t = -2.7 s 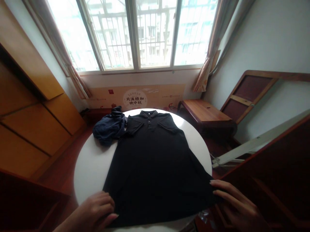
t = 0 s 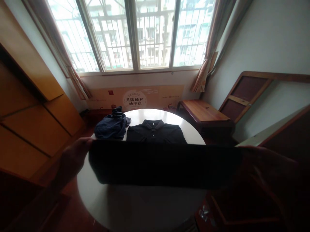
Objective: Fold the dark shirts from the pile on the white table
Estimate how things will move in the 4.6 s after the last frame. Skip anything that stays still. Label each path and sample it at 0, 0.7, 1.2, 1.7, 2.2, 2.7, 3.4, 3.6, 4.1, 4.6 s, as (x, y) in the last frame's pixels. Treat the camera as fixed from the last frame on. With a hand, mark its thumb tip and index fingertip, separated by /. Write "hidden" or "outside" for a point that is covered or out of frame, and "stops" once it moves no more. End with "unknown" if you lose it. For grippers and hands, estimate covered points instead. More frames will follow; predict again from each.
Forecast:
black polo shirt: (156, 161) (159, 141) (158, 140) (157, 138) (158, 153) (155, 155) (155, 152) stops
left hand: (91, 143)/(94, 141) (131, 117)/(130, 117) (135, 127)/(135, 128) (119, 154)/(128, 152) (117, 174)/(119, 173) (127, 137)/(126, 132) (131, 156)/(131, 146) (144, 146)/(145, 139) (142, 135)/(143, 129) (138, 135)/(139, 130)
right hand: (252, 150)/(243, 145) (187, 115)/(187, 118) (180, 131)/(182, 131) (201, 157)/(193, 155) (203, 171)/(197, 170) (167, 145)/(164, 138) (174, 155)/(177, 144) (162, 143)/(164, 136) (174, 135)/(175, 130) (145, 159)/(141, 151)

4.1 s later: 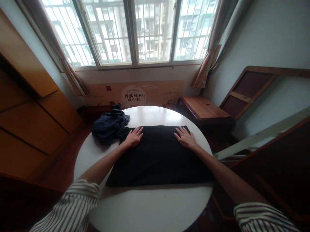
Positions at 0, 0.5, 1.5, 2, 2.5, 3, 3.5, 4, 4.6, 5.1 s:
left hand: (142, 134)/(143, 128) (138, 134)/(139, 129) (137, 132)/(139, 128) (138, 133)/(139, 128) (141, 134)/(144, 127) (159, 136)/(163, 132) stops
right hand: (175, 134)/(177, 128) (145, 161)/(141, 152) (125, 185)/(117, 170) (149, 157)/(145, 147) (164, 173)/(159, 161) (166, 161)/(163, 149) (170, 152)/(167, 141) (201, 164)/(204, 160) (207, 168)/(206, 156) (206, 151)/(206, 153)

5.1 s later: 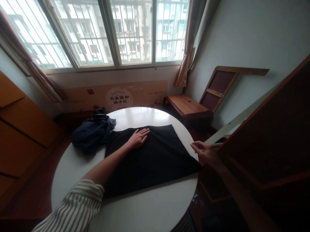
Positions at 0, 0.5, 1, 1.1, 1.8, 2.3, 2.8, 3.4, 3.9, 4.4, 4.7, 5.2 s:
black polo shirt: (147, 158) (148, 158) (144, 157) (144, 157) (144, 157) (143, 158) (135, 156) (122, 163) (120, 163) (121, 161) stops
left hand: (147, 137)/(151, 131) (145, 137)/(145, 135) (144, 135)/(145, 132) (143, 135)/(144, 129) (149, 168)/(153, 164) (182, 169)/(181, 159) (169, 163)/(179, 152) (117, 184)/(111, 180) (104, 186)/(104, 197) (103, 193)/(105, 177) (96, 199)/(107, 186) (102, 186)/(108, 179)
right hand: (190, 145)/(190, 147) (169, 122)/(171, 120) (149, 149)/(147, 139) (152, 155)/(149, 144) (189, 158)/(193, 149) (175, 143)/(178, 147) (163, 127)/(164, 121) (110, 135)/(110, 134) (118, 129)/(119, 125) unknown

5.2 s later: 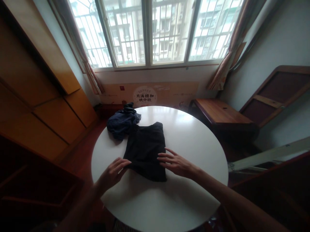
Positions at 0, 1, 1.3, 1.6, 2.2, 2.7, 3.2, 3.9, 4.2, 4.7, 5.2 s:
black polo shirt: (147, 151) (159, 151) stops
left hand: (126, 167)/(132, 163) (146, 133)/(143, 135) (151, 158)/(150, 149) (146, 157)/(151, 155) (142, 135)/(145, 132) (142, 125)/(144, 125) (145, 125)/(146, 124) (161, 131)/(163, 128) (160, 133)/(163, 129) (159, 132)/(163, 129) (158, 129)/(162, 127)
right hand: (167, 165)/(159, 166) (163, 154)/(162, 144) (165, 174)/(161, 163) (161, 169)/(162, 165) (150, 159)/(149, 155) (149, 157)/(147, 151) (152, 163)/(145, 156) (153, 152)/(152, 150) (166, 153)/(164, 143) (153, 147)/(150, 142) (138, 192)/(131, 169)

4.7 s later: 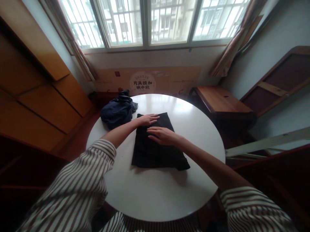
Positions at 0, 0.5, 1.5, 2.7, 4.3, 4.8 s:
black polo shirt: (157, 144) (157, 144) (157, 142) (169, 140) (157, 139) (158, 142)
left hand: (156, 122)/(161, 119) (156, 119)/(160, 116) (148, 116)/(142, 114) (175, 105)/(169, 104) (141, 120)/(140, 118) (138, 168)/(146, 150)
right hand: (150, 138)/(147, 133) (134, 183)/(127, 161) (135, 167)/(134, 151) (176, 138)/(178, 132) (141, 165)/(134, 151) (193, 158)/(175, 155)

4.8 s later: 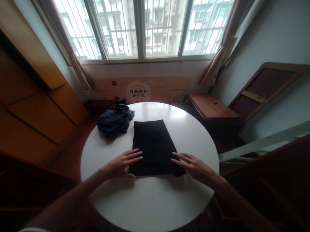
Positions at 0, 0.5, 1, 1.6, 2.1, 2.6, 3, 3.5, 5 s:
black polo shirt: (155, 148) (154, 148) (154, 150) (151, 139) (151, 141) (154, 167) (154, 167) (154, 170) (153, 154)
left hand: (136, 176)/(144, 158) (130, 154)/(143, 157) (136, 162)/(145, 163) (139, 134)/(139, 135) (138, 146)/(137, 139) (131, 158)/(133, 149) (143, 152)/(135, 137) (139, 156)/(139, 141) (141, 140)/(141, 141)
right hand: (189, 163)/(172, 161) (181, 161)/(169, 162) (184, 167)/(172, 166) (162, 124)/(161, 126) (172, 134)/(168, 128) (177, 147)/(177, 145) (164, 152)/(170, 152) (171, 152)/(167, 148) (164, 133)/(163, 136)

